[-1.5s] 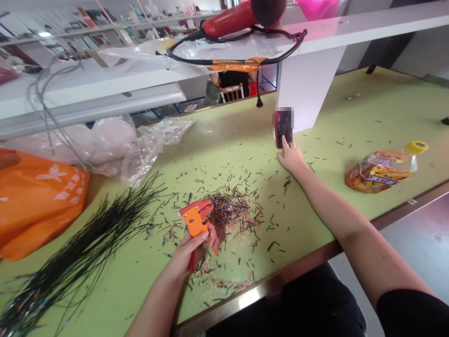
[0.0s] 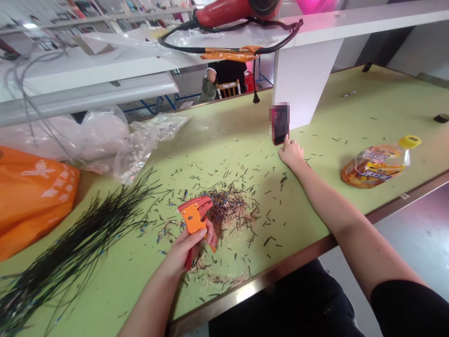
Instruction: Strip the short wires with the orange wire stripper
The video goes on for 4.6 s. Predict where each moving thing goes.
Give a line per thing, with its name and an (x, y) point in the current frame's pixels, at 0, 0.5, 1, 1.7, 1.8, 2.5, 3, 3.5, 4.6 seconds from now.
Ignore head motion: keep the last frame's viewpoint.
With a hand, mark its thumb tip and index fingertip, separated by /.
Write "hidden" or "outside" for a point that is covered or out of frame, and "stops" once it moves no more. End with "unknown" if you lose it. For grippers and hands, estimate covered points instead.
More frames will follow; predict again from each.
short black wire piece: hidden hidden hidden (213, 192) (212, 193) (215, 197) (213, 199) (215, 198) (212, 210)
left hand: (206, 228)/(209, 233) (206, 229)/(209, 233) (205, 229)/(208, 233) (202, 229)/(208, 232) (203, 230)/(208, 233) (206, 229)/(210, 234) (206, 230)/(208, 238) (206, 227)/(205, 239) (211, 233)/(217, 229)
right hand: (282, 147)/(288, 134) (279, 149)/(283, 135) (281, 143)/(283, 128) (217, 194)/(209, 197) (217, 195)/(209, 196) (221, 197)/(217, 201) (218, 199)/(218, 205) (219, 198)/(220, 204) (218, 212)/(221, 218)

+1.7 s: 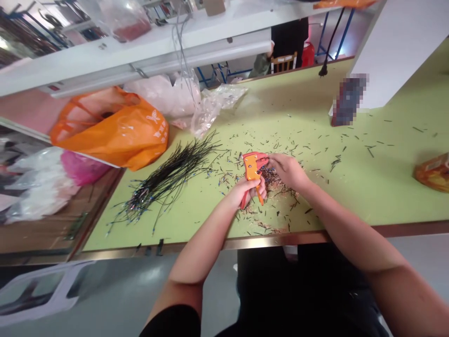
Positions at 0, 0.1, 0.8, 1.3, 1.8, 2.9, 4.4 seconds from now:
short black wire piece: (267, 157) (268, 157) (270, 160) (270, 161) (272, 160) (268, 170) (276, 165)
right hand: (271, 159)/(263, 161) (272, 159)/(264, 159) (276, 161)/(271, 164) (275, 161)/(272, 168) (276, 161)/(274, 167) (273, 173)/(274, 178) (277, 167)/(279, 174)

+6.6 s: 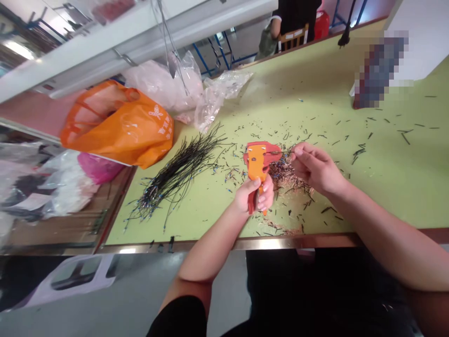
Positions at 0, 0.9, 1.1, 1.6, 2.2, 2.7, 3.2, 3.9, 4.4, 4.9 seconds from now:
orange and red wire stripper: (256, 162) (263, 167) (264, 167) (262, 167) (263, 168) (259, 166) (270, 169) (272, 169) (270, 169) (266, 164)
short black wire piece: (287, 153) (274, 169) (275, 170) (274, 170) (275, 172) (283, 156) (287, 158) (290, 158) (288, 161) (286, 156)
left hand: (254, 177)/(253, 189) (275, 187)/(277, 187) (276, 185)/(278, 185) (275, 183)/(276, 183) (276, 182)/(272, 194) (272, 182)/(276, 187) (275, 185)/(281, 190) (274, 181)/(285, 182) (278, 180)/(277, 191) (274, 174)/(269, 190)
right hand: (302, 142)/(302, 155) (277, 175)/(278, 183) (276, 175)/(278, 184) (275, 176)/(278, 184) (276, 177)/(280, 184) (288, 156)/(290, 168) (290, 158)/(294, 162) (296, 159)/(294, 153) (291, 162)/(289, 156) (286, 154)/(292, 163)

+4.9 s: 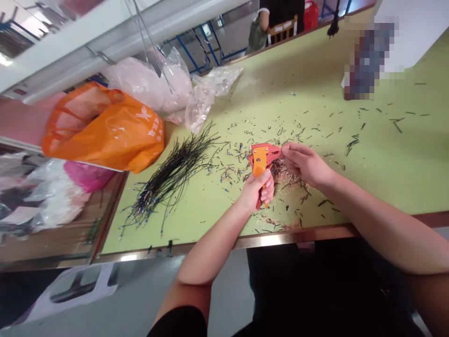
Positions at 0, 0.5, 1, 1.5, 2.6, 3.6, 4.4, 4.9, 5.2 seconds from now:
orange and red wire stripper: (260, 160) (208, 154) (257, 160) (260, 160) (257, 161) (259, 167) (254, 166) (262, 160) (258, 158)
short black wire piece: (280, 152) (320, 116) (271, 162) (272, 164) (272, 161) (269, 175) (268, 165) (274, 161) (275, 157)
left hand: (269, 170)/(265, 187) (216, 147)/(225, 167) (271, 175)/(272, 179) (274, 177)/(273, 180) (272, 175)/(266, 185) (270, 186)/(270, 179) (267, 181)/(268, 171) (267, 172)/(273, 165) (264, 169)/(272, 165)
right hand: (280, 149)/(286, 158) (310, 126)/(315, 133) (275, 165)/(279, 175) (273, 169)/(281, 177) (274, 164)/(278, 173) (272, 177)/(276, 185) (273, 173)/(271, 177) (279, 163)/(276, 166) (281, 163)/(280, 167)

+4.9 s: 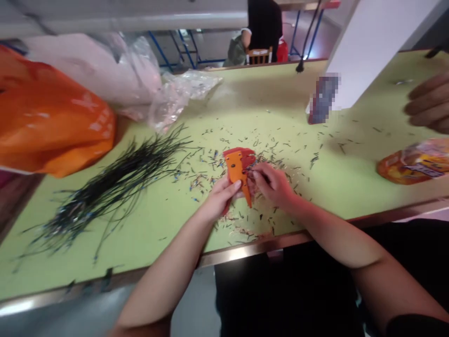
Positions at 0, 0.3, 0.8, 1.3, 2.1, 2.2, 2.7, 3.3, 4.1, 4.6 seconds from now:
short black wire piece: (248, 170) (250, 166) (252, 167) (247, 175) (245, 181) (245, 181) (245, 179) (253, 163) (256, 164) (253, 162)
left hand: (241, 181)/(247, 174) (239, 178)/(246, 174) (239, 181)/(246, 180) (248, 186)/(250, 178) (250, 187)/(245, 195) (251, 186)/(245, 194) (244, 183)/(236, 198) (246, 193)/(252, 190) (249, 189)/(244, 197) (247, 185)/(237, 199)
right hand: (253, 173)/(250, 175) (255, 173)/(254, 176) (257, 169)/(256, 175) (252, 181)/(254, 186) (252, 184)/(250, 189) (249, 185)/(250, 190) (250, 182)/(249, 187) (258, 160)/(262, 172) (262, 169)/(264, 175) (254, 162)/(257, 173)

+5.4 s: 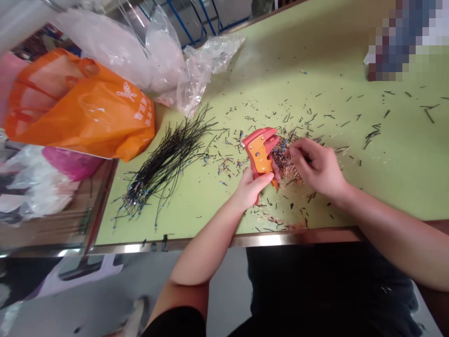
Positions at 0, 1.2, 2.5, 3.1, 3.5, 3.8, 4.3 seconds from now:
orange and red wire stripper: (260, 155) (259, 154) (258, 155) (242, 145) (251, 149) (261, 156) (260, 155)
short black wire piece: (286, 148) (294, 140) (294, 139) (316, 117) (304, 130) (293, 139) (290, 140)
left hand: (275, 174)/(276, 170) (277, 175)/(274, 176) (277, 172)/(268, 179) (255, 162)/(259, 163) (260, 169)/(267, 167) (269, 178)/(274, 174) (268, 177)/(274, 174)
right hand: (293, 150)/(291, 159) (299, 142)/(295, 153) (296, 138)/(295, 153) (318, 115)/(315, 131) (305, 129)/(303, 144) (296, 139)/(295, 152) (295, 140)/(294, 153)

